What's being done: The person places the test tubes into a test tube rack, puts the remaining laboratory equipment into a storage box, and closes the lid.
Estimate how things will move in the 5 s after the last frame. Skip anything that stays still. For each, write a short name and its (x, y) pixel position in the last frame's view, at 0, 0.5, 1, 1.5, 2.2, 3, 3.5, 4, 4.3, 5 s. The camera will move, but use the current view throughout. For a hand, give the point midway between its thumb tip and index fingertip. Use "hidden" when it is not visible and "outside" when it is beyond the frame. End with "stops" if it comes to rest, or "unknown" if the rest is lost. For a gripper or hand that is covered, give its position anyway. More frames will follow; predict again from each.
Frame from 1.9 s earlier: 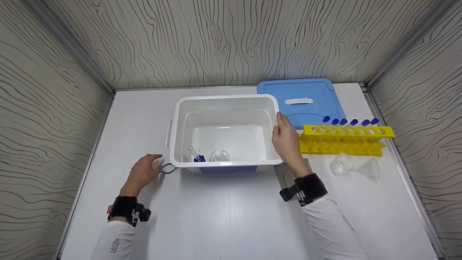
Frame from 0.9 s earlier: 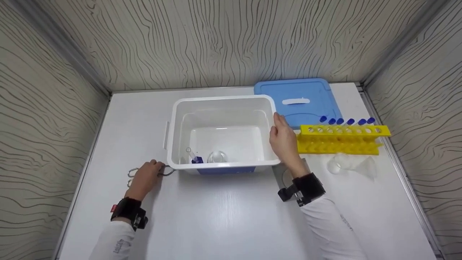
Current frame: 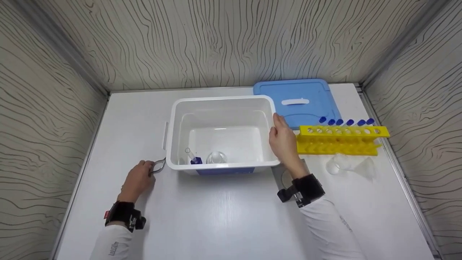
metal crucible tongs: (151, 170) (138, 162) (124, 140) (138, 111) (181, 96) (213, 118) (218, 129) (218, 134) (214, 152) (214, 152)
left hand: (158, 176) (145, 167) (132, 144) (147, 113) (193, 99) (221, 125) (220, 136) (220, 141) (223, 142) (221, 131)

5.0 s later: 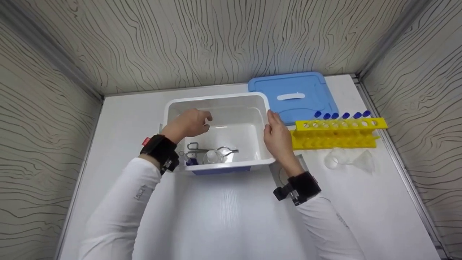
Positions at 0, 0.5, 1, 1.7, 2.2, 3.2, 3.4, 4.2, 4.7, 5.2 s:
square wire gauze with white center: (284, 175) (284, 175) (284, 175) (284, 175) (284, 175) (284, 175) (284, 175) (289, 180) (291, 183) (287, 166)
left hand: (215, 130) (194, 123) (169, 130) (173, 133) stops
right hand: (274, 123) (274, 123) (274, 123) (273, 123) (282, 125) (291, 168) (289, 174) (287, 177) (291, 169) (298, 156)

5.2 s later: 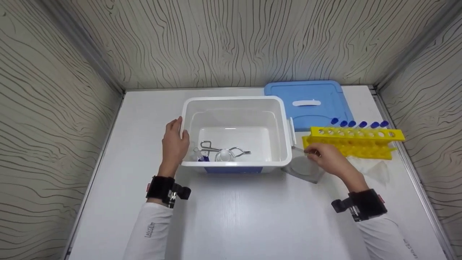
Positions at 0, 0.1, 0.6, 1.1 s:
square wire gauze with white center: (305, 165) (306, 162) (314, 142) (316, 118)
right hand: (311, 161) (314, 158) (328, 140) (335, 118)

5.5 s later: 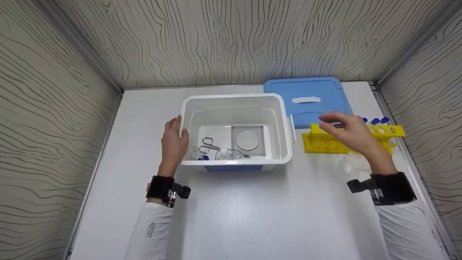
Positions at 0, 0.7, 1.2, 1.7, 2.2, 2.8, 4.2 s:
small clear plastic beaker: (349, 164) (349, 164) (349, 163) (349, 163) (348, 165) (338, 162) (278, 115)

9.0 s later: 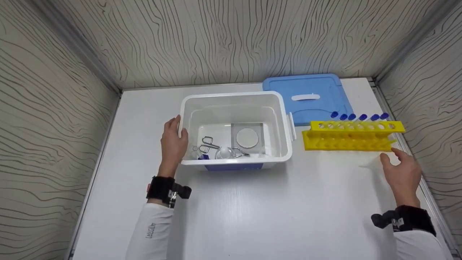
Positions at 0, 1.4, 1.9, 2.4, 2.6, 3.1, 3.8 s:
translucent plastic funnel: (376, 164) (379, 161) (396, 149) (410, 137) (403, 125) (362, 102) (301, 92)
right hand: (394, 157) (388, 161) (407, 150) (417, 130) (409, 119) (368, 100) (301, 91)

